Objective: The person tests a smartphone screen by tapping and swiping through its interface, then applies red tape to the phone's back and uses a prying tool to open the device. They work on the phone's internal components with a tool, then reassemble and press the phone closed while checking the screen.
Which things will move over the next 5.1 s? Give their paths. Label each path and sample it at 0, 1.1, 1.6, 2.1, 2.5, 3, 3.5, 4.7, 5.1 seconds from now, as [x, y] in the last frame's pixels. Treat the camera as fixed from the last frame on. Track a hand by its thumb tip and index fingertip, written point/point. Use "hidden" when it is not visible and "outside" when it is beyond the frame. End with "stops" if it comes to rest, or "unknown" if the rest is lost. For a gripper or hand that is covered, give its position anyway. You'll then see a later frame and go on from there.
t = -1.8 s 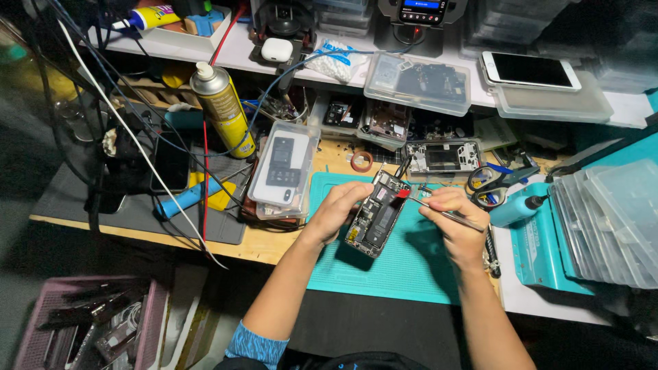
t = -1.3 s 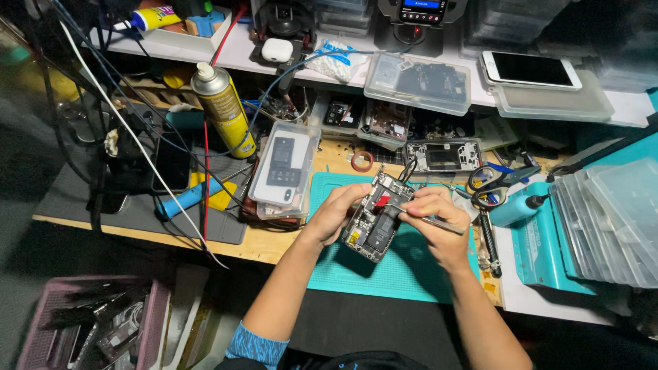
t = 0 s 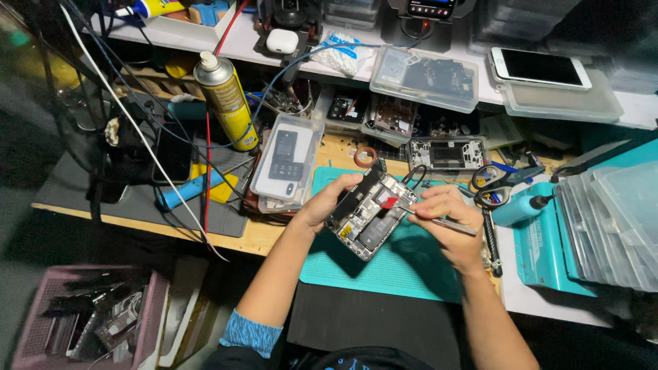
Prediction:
opened black smartphone: [371, 214] [368, 216] [384, 209] [383, 209] [383, 209] [383, 208] [387, 205] stops
metal tweezers: [436, 220] [441, 205] [437, 207] [429, 207] [427, 207] [426, 205] [435, 204] [424, 212] [423, 212]
black charging cable: [417, 173] [418, 186] [403, 159] [403, 159] [404, 158] [404, 157] [403, 153] [391, 151] [390, 152]
right hand: [412, 222]/[420, 214] [426, 203]/[426, 197] [421, 204]/[422, 199] [416, 205]/[417, 202] [415, 204]/[418, 201] [415, 203]/[418, 200] [422, 199]/[423, 195] [411, 205]/[413, 203] [410, 205]/[411, 204]

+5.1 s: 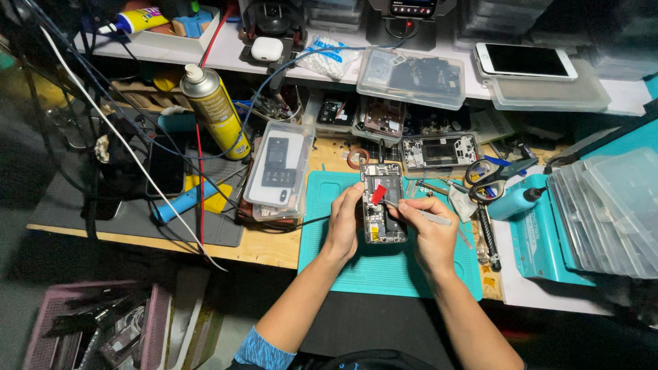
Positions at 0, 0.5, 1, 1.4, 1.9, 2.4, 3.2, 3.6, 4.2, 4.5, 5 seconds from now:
opened black smartphone: [383, 203] [383, 203] [383, 203] [382, 203] [378, 203] [377, 203] [378, 204] [370, 201] [372, 203] [380, 204] [382, 208]
metal tweezers: [418, 212] [415, 212] [414, 214] [411, 216] [406, 218] [404, 219] [405, 223] [436, 214] hidden hidden hidden
black charging cable: [381, 153] [380, 153] [379, 153] [378, 153] [377, 153] [376, 153] [376, 153] [373, 152] [397, 149] stops
left hand: [357, 186]/[374, 188] [357, 185]/[373, 189] [358, 186]/[373, 189] [357, 186]/[372, 189] [355, 185]/[369, 190] [354, 185]/[368, 188] [354, 186]/[369, 190] [344, 180]/[363, 183] [350, 183]/[367, 182] [363, 191]/[375, 180] [364, 200]/[376, 182]
right hand: [405, 205]/[406, 204] [403, 205]/[404, 204] [400, 208]/[402, 207] [395, 210]/[400, 209] [388, 214]/[397, 209] [391, 219]/[396, 210] [395, 218]/[388, 208] [457, 189]/[440, 202] [396, 203]/[421, 162] [379, 203]/[414, 159] [380, 199]/[402, 165]

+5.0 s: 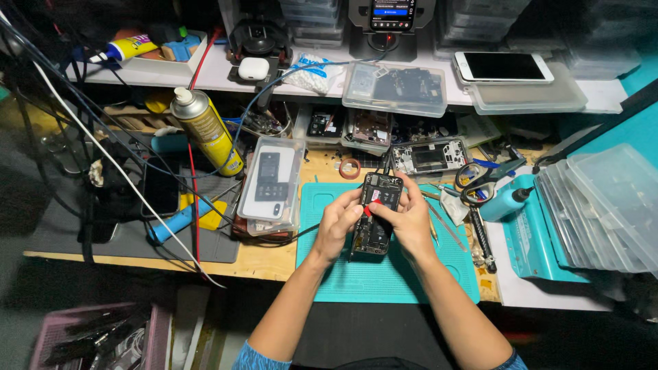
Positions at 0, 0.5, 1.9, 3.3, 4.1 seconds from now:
right hand: [373, 206]/[393, 172] [372, 209]/[383, 183] [376, 205]/[377, 190] stops

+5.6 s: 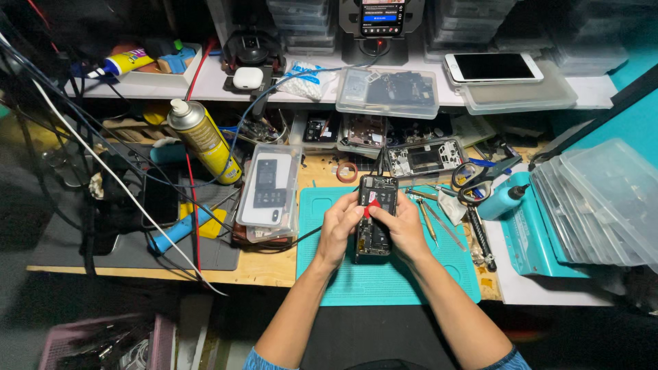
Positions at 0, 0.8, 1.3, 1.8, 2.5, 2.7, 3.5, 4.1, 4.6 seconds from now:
opened black smartphone: [375, 216] [372, 216] [374, 216] [373, 217] [373, 216] [366, 216] [367, 208] [341, 188] [331, 187]
black charging cable: [382, 161] [381, 163] [382, 163] [381, 162] [381, 163] [380, 165] [398, 181] [400, 210] [291, 245]
left hand: [360, 208]/[367, 191] [354, 209]/[363, 193] [357, 209]/[365, 193] [354, 210]/[363, 192] [357, 205]/[365, 193] [357, 205]/[361, 195] [376, 226]/[355, 181] [335, 193]/[340, 164] [286, 178]/[338, 158]
right hand: [371, 208]/[374, 193] [375, 210]/[372, 195] [369, 207]/[372, 195] [365, 213]/[370, 197] [368, 212]/[371, 196] [392, 199]/[376, 204] [389, 203]/[379, 205] [370, 211]/[357, 201] [350, 235]/[355, 204]

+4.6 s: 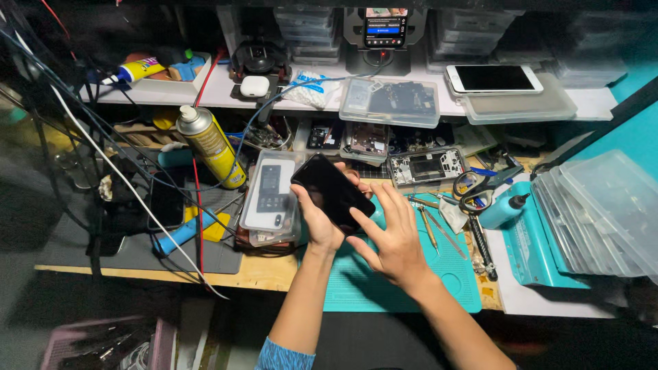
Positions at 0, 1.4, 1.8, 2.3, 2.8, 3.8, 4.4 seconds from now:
opened black smartphone: [333, 194] [343, 204] [322, 203] [319, 212] [323, 211] [338, 209] [338, 208]
black charging cable: [293, 250] hidden [359, 240] [357, 264] [359, 266] [372, 253] [378, 264]
left hand: [289, 184]/[340, 165] [305, 180]/[357, 178] [279, 182]/[328, 173] [274, 190]/[324, 183] [279, 189]/[330, 181] [297, 194]/[339, 179] [296, 191]/[341, 174]
right hand: [351, 241]/[356, 211] [352, 246]/[359, 212] [349, 243]/[353, 211] [350, 246]/[355, 214] [354, 246]/[359, 216] [351, 249]/[362, 209] [380, 230]/[375, 203]

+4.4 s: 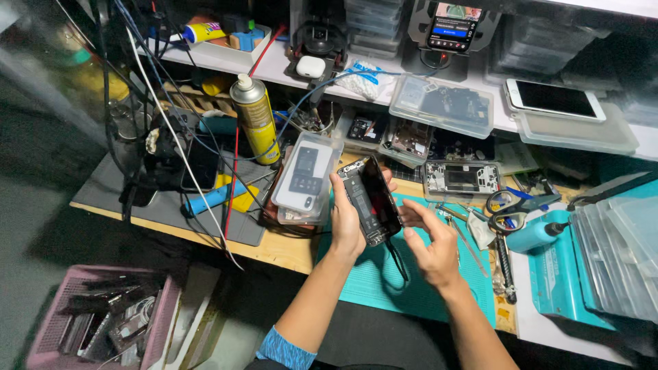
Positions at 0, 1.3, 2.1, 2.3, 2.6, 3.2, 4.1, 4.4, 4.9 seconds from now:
black charging cable: [399, 264] [387, 269] [387, 269] [386, 268] [385, 269] [386, 268] [385, 269] [379, 269] [374, 274]
left hand: [330, 177]/[378, 168] [376, 207]/[372, 185] [376, 203]/[372, 186] [375, 201]/[370, 186] [376, 204]/[370, 188] [378, 205]/[370, 187] [377, 200]/[370, 187] [365, 187]/[367, 184] [360, 186]/[363, 184]
right hand: [407, 231]/[407, 203] [409, 232]/[409, 208] [408, 232]/[408, 206] [407, 232]/[407, 206] [405, 234]/[406, 208] [407, 232]/[406, 207] [403, 233]/[406, 208] [397, 238]/[402, 209] [384, 247]/[392, 213]

